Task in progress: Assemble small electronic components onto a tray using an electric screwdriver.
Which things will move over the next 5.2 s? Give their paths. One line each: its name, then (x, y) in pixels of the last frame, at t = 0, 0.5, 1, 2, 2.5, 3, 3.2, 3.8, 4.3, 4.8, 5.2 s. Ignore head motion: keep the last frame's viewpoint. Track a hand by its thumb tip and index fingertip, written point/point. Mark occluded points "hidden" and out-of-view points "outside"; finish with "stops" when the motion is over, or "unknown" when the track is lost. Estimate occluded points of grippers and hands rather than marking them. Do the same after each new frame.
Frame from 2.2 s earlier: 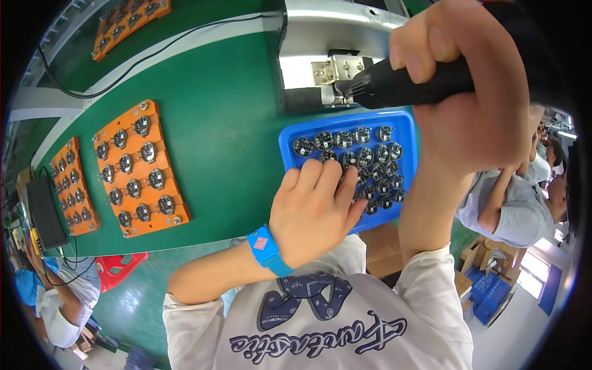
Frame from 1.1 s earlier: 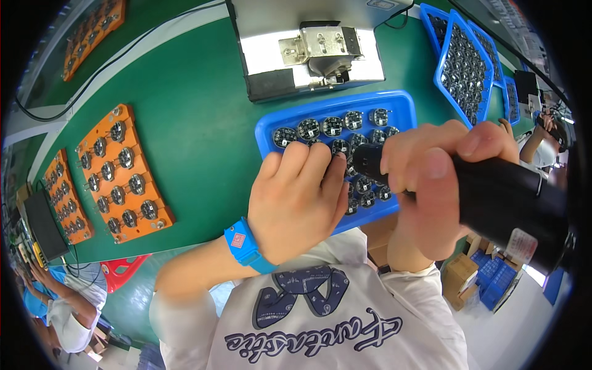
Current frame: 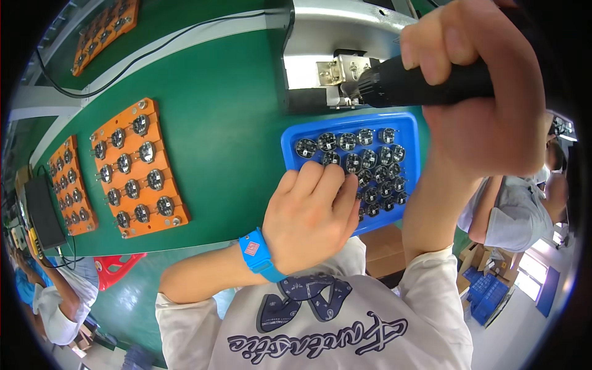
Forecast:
black electric screwdriver: (453, 81) (478, 95) (456, 70) (481, 166) (475, 161) (474, 159) (471, 162) (484, 80) (504, 181) (483, 175) (479, 182)
left hand: (349, 207)/(350, 181) (348, 209)/(351, 183) (349, 207)/(356, 182) (366, 196)/(364, 162) (365, 194)/(363, 162) (364, 193)/(363, 162) (364, 192)/(362, 162) (370, 192)/(364, 163) (368, 194)/(365, 165) stops
right hand: (465, 26)/(474, 10) outside outside (477, 154)/(488, 101) (461, 137)/(469, 92) (437, 133)/(467, 96) (434, 127)/(460, 100) unknown

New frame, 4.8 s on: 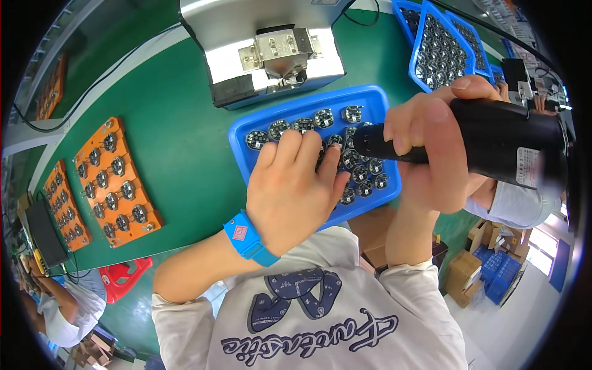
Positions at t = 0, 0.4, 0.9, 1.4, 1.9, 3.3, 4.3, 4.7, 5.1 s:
black electric screwdriver: (464, 141) (461, 150) (455, 158) (483, 140) (377, 11) (464, 119) (490, 143) (472, 140) (467, 152)
left hand: (337, 181)/(331, 153) (336, 183)/(331, 152) (336, 181)/(331, 151) (341, 177)/(330, 151) (339, 194)/(331, 165) (352, 180)/(347, 148) (336, 196)/(344, 164) (340, 182)/(354, 152) (347, 173)/(346, 147)
right hand: (448, 113)/(453, 67) (431, 114)/(452, 74) (403, 123)/(424, 101) (481, 111)/(492, 55) (429, 3)/outside (403, 86)/(420, 79) (475, 114)/(491, 63) (442, 107)/(461, 74) (428, 113)/(448, 100)

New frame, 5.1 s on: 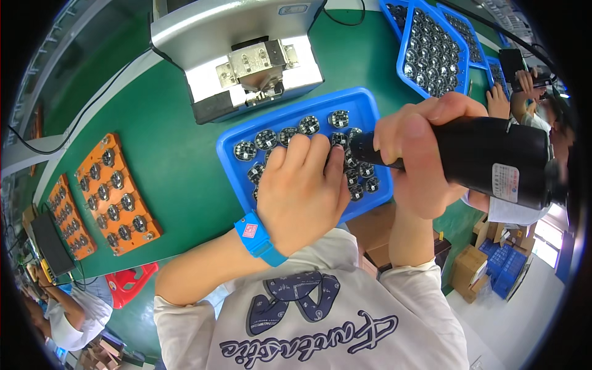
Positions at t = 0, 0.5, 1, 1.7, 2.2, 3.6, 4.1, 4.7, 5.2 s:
black electric screwdriver: (455, 155) (459, 66) (493, 128) (475, 119) (473, 116) (451, 129) (446, 127) stops
left hand: (337, 179)/(334, 153) (342, 184)/(338, 161) (339, 201)/(341, 167) (354, 176)/(350, 147) (351, 175)/(350, 146) (352, 175)/(356, 146) stops

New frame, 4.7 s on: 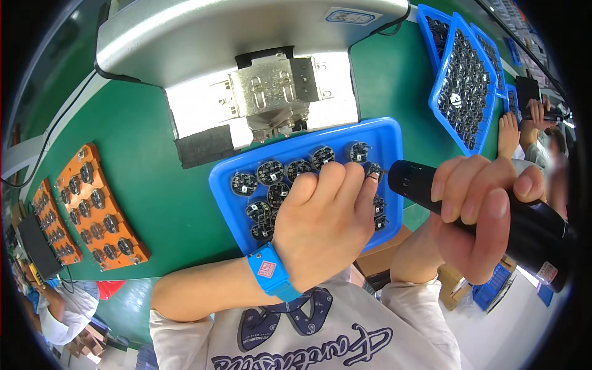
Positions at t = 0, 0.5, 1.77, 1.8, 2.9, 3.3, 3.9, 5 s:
black electric screwdriver: (486, 211) (485, 210) hidden hidden (496, 234) (488, 247) (503, 263) (463, 266)
left hand: (359, 212)/(370, 181) (357, 210)/(371, 180) (362, 247)/(369, 222) (359, 246)/(366, 221) (358, 218)/(372, 188) (362, 211)/(369, 184) (314, 258)/(329, 235) (260, 219)/(276, 193)

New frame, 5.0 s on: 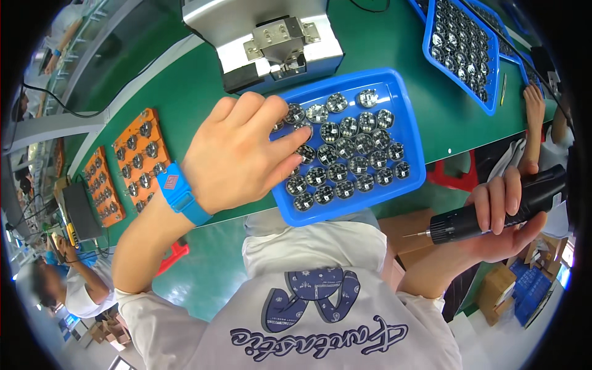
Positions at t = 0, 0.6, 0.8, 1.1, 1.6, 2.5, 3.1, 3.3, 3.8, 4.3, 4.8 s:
black electric screwdriver: (495, 211) (493, 207) (493, 205) (493, 206) (491, 206) (493, 206) (491, 207) (491, 205) (491, 207) (515, 208) outside
left hand: (288, 161)/(301, 135) (315, 147)/(322, 137) (316, 141)/(316, 135) (320, 131)/(334, 117) (334, 121)/(334, 114) (375, 106)/(373, 98) (381, 115)/(385, 101) (382, 132)/(385, 124) (383, 110)/(379, 101) (343, 167)/(354, 151) (274, 184)/(274, 176)
right hand: (543, 221)/(531, 149) (535, 216)/(522, 156) (534, 213)/(520, 155) (531, 213)/(519, 159) (527, 210)/(514, 158) (525, 212)/(514, 164) (526, 212)/(514, 160) (525, 210)/(513, 159) (525, 211)/(512, 159) (552, 221)/(555, 158) unknown

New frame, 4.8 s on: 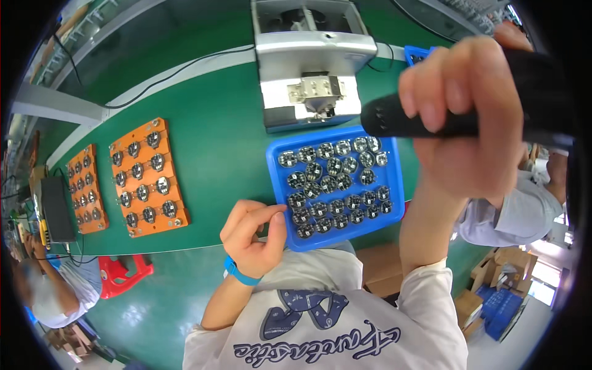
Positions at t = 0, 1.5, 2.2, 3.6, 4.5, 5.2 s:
black electric screwdriver: (467, 109) (466, 158) (465, 153) (409, 75) (467, 166) (474, 201)
left hand: (280, 213)/(283, 206) (376, 235)/(379, 213) (370, 228)/(375, 206) (372, 246)/(370, 218) (364, 209)/(375, 183) (384, 191)/(390, 180)
right hand: (481, 111)/(459, 52) (460, 128)/(473, 103) (462, 124)/(475, 97) (367, 93)/(353, 56) (468, 156)/(457, 155) (522, 194)/(512, 219)

